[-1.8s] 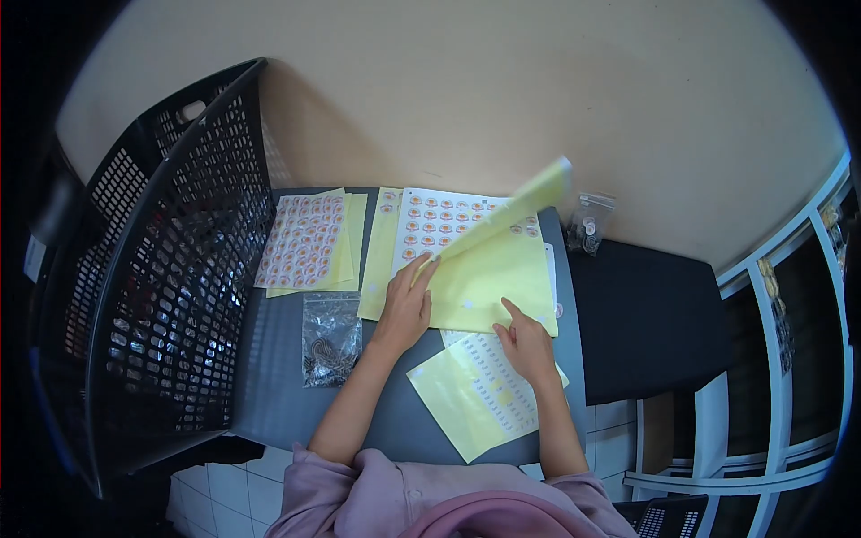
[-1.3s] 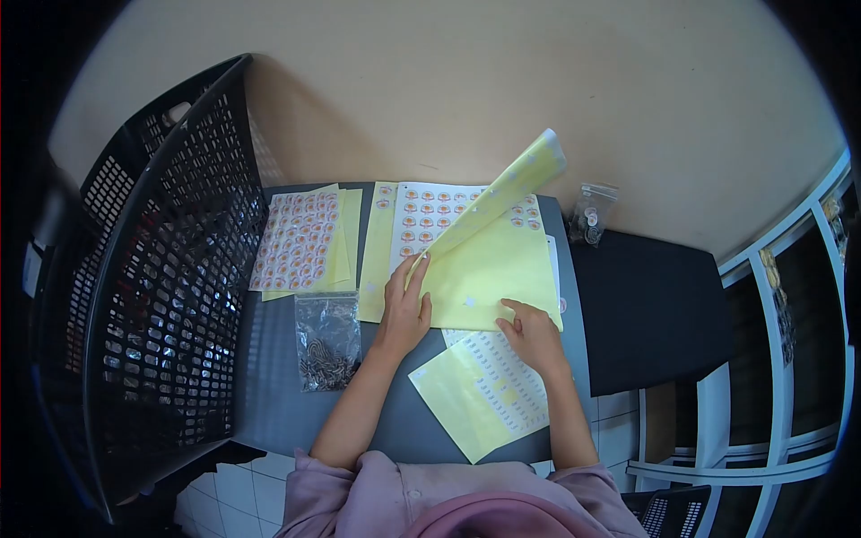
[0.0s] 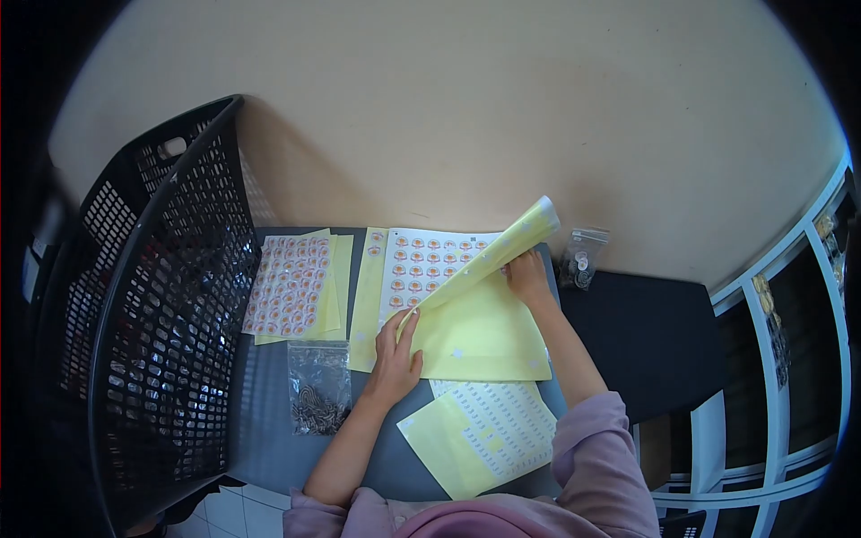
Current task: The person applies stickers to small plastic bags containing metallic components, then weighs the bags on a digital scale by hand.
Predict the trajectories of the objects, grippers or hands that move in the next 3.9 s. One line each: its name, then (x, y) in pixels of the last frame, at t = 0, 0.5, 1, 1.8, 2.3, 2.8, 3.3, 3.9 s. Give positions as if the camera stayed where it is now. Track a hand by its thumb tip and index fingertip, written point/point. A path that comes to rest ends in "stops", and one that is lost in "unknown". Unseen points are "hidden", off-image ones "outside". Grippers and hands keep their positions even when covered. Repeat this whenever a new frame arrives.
round pink and white sticker: hidden hidden hidden hidden (521, 268) (593, 375) (354, 397) (326, 392)
right hand: (510, 267)/(507, 259) (515, 270)/(509, 265) (514, 268)/(506, 257) (515, 275)/(515, 270) (532, 280)/(527, 271) (596, 378)/(595, 380) (357, 399)/(362, 393) (330, 394)/(331, 388)

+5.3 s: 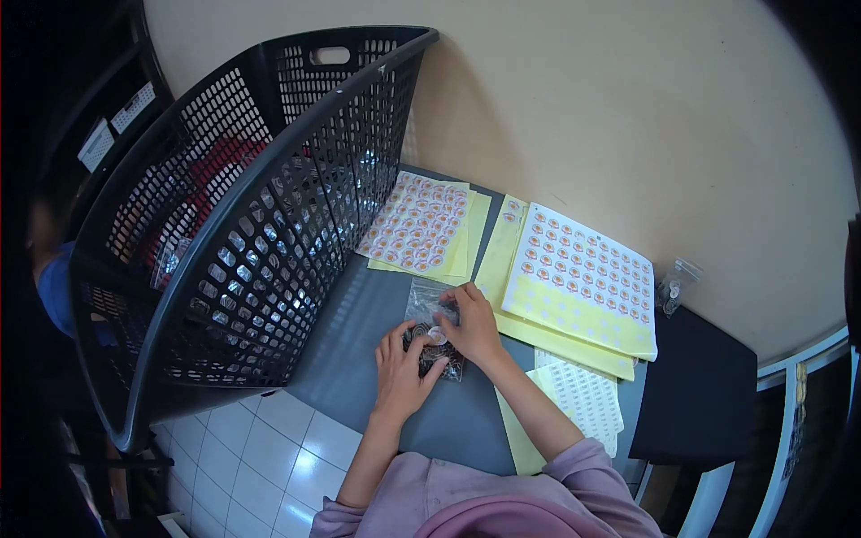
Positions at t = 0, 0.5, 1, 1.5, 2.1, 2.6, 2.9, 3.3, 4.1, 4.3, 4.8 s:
clear zip bag of metal parts: (433, 325) (433, 325) (433, 325) (433, 325) (433, 325) (433, 325) (433, 325) (433, 325) (433, 325) (433, 325) (454, 357)
round pink and white sticker: (436, 335) (438, 335) (438, 336) (438, 336) (438, 336) (438, 336) (438, 336) (438, 336) (438, 336) (438, 336) (463, 375)
left hand: (445, 360)/(431, 344) (444, 361)/(431, 337) (457, 368)/(452, 359) (527, 421)/(516, 382) (542, 426)/(536, 398) (542, 424)/(543, 407) (540, 426)/(541, 411) (553, 429)/(551, 409) (517, 421)/(489, 384) (439, 358)/(394, 326) (466, 383)/(451, 364)
right hand: (438, 319)/(448, 302) (449, 340)/(458, 316) (568, 390)/(577, 379) (552, 429)/(576, 403) (573, 420)/(581, 404) (569, 416)/(574, 410) (572, 412)/(575, 409) (569, 415)/(571, 408) (581, 406)/(582, 406) (579, 410)/(580, 408) (577, 412)/(580, 411)

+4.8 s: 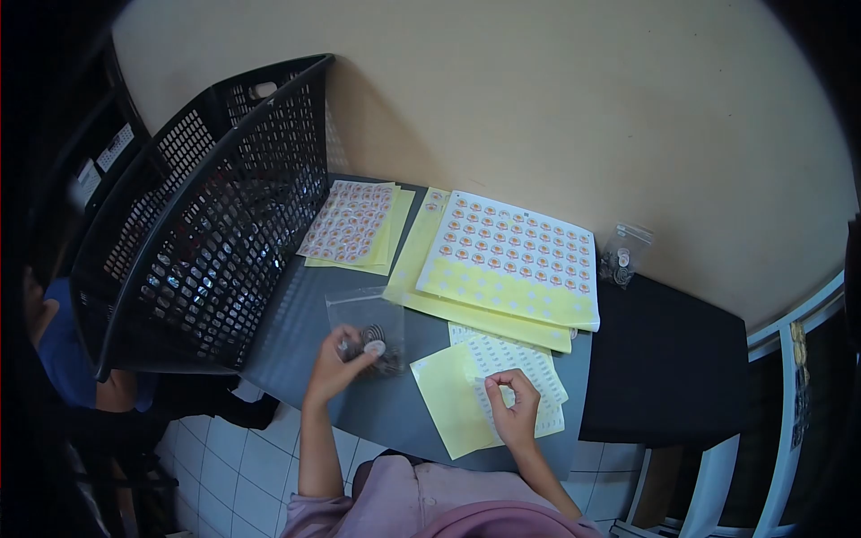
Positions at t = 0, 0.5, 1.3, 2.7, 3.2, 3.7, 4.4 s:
clear zip bag of metal parts: (369, 334) (462, 348) (472, 343) (651, 300) (626, 261) stops
round pink and white sticker: (375, 348) hidden hidden (647, 311) (624, 271) stops
tiny white label: (487, 381) (456, 364) (456, 357) (659, 269) (622, 238) stops
left hand: (377, 356)/(364, 339) (460, 387)/(434, 341) (474, 397)/(461, 354) (409, 394)/(363, 368) (383, 395)/(354, 374) (387, 395)/(365, 377) (335, 411)/(338, 400)
right hand: (489, 382)/(492, 381) (456, 367)/(465, 371) (451, 372)/(462, 356) (633, 328)/(639, 318) (620, 288)/(629, 282) (622, 296)/(636, 286) (591, 205)/(581, 183)

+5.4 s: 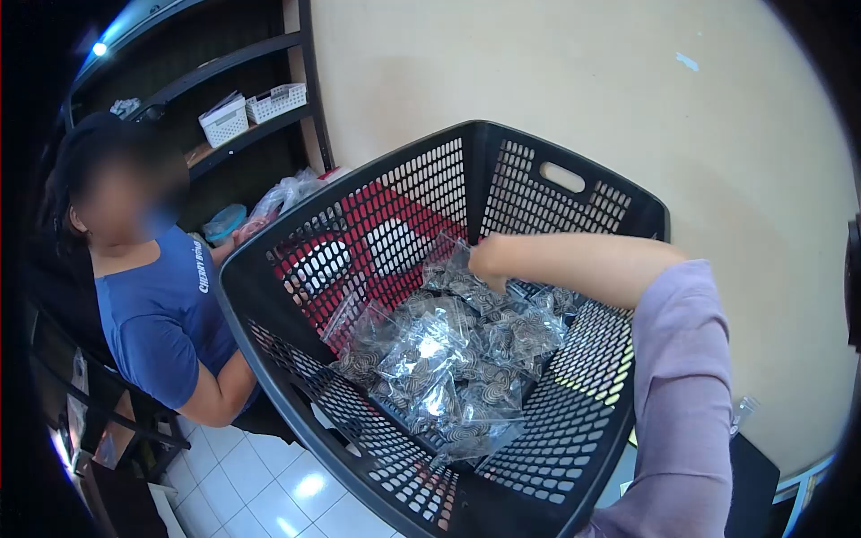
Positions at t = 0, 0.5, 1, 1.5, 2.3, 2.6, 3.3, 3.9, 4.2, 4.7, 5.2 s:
clear zip bag of metal parts: hidden (418, 353) (532, 162) (685, 440) (671, 491) (675, 495) (669, 489) (675, 478) (676, 471) (673, 466) (669, 462)
left hand: (449, 469)/(427, 447) (450, 464)/(430, 445) (466, 476)/(447, 462) (538, 494)/(514, 489) (702, 489)/(709, 459) (706, 494)/(714, 471) (701, 491)/(699, 483) (703, 473)/(699, 467) (695, 464)/(693, 453) (697, 458)/(700, 414) (698, 457)/(707, 417)
right hand: (503, 295)/(490, 275) (447, 338)/(448, 325) (602, 151)/(601, 152) (728, 425)/(726, 422) (707, 490)/(710, 486) (710, 494)/(714, 489) (708, 488)/(710, 485) (722, 472)/(718, 470) (725, 465)/(720, 462) (714, 458)/(714, 456) (701, 457)/(705, 454)

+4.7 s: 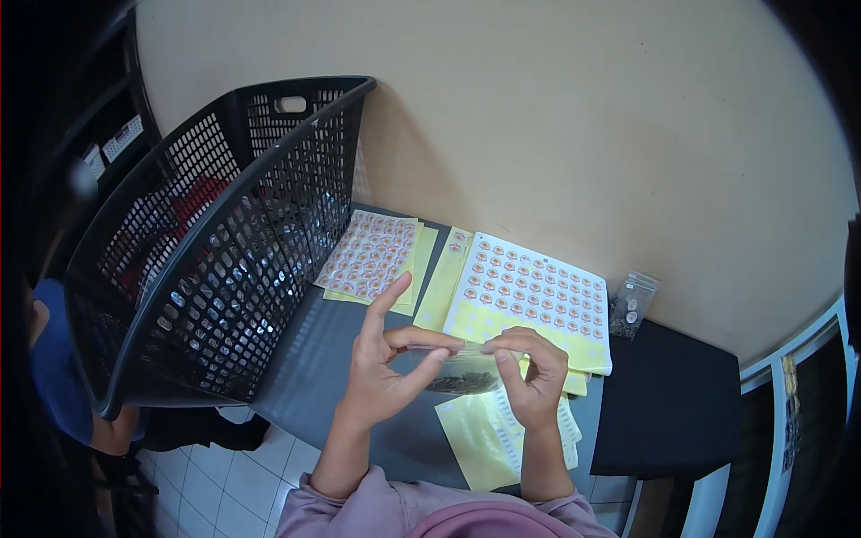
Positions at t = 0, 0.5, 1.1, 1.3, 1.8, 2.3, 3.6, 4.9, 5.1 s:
clear zip bag of metal parts: (460, 371) (457, 367) (459, 365) (446, 375) (433, 393) (404, 363) (404, 363) (403, 357) (408, 349)
left hand: (440, 351)/(401, 275) (465, 351)/(434, 282) (446, 348)/(403, 326) (435, 357)/(382, 340) (405, 368)/(366, 345) (399, 355)/(377, 324) (493, 450)/(486, 427) (393, 347)/(382, 341) (401, 351)/(399, 358)
right hand: (495, 350)/(491, 346) (475, 351)/(480, 346) (489, 351)/(497, 351) (490, 360)/(494, 360) (484, 395)/(493, 390) (493, 446)/(516, 418) (515, 439)/(518, 430) (526, 427)/(528, 426) (527, 426)/(528, 424)

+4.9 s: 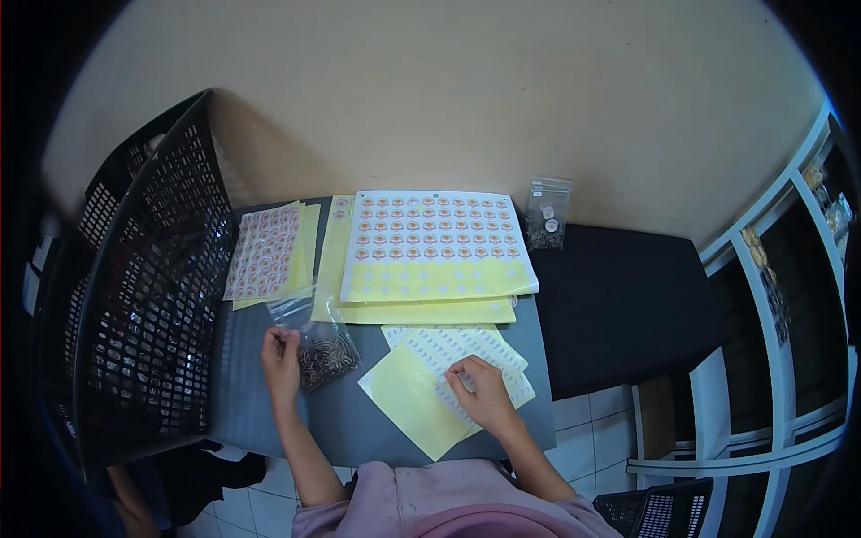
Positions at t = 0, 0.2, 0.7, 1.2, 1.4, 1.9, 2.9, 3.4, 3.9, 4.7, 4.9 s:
clear zip bag of metal parts: (315, 340) (301, 331) (504, 324) (547, 323) (543, 316) (523, 326) (307, 365) (312, 356) stops
large sheets of orange stickers: (437, 245) (437, 245) (437, 245) (437, 245) (437, 245) (437, 245) (432, 242) (436, 236) (419, 234) stops
tiny white label: (448, 373) (445, 372) (488, 344) (522, 342) (514, 343) (495, 343) (262, 367) (278, 341) stops
left hand: (298, 334)/(289, 331) (290, 335)/(292, 342) (484, 354)/(480, 318) (527, 357)/(522, 320) (532, 358)/(519, 317) (517, 358)/(499, 319) (290, 368)/(273, 354) (428, 283)/(431, 255) (406, 270)/(409, 253) unknown
right hand: (451, 375)/(455, 373) (450, 374)/(453, 372) (492, 355)/(502, 351) (526, 353)/(537, 347) (522, 353)/(532, 342) (505, 366)/(511, 338) (530, 310)/(534, 286) (536, 251)/(527, 239) (503, 251)/(510, 232) (489, 222)/(487, 221) (489, 219)/(490, 218)

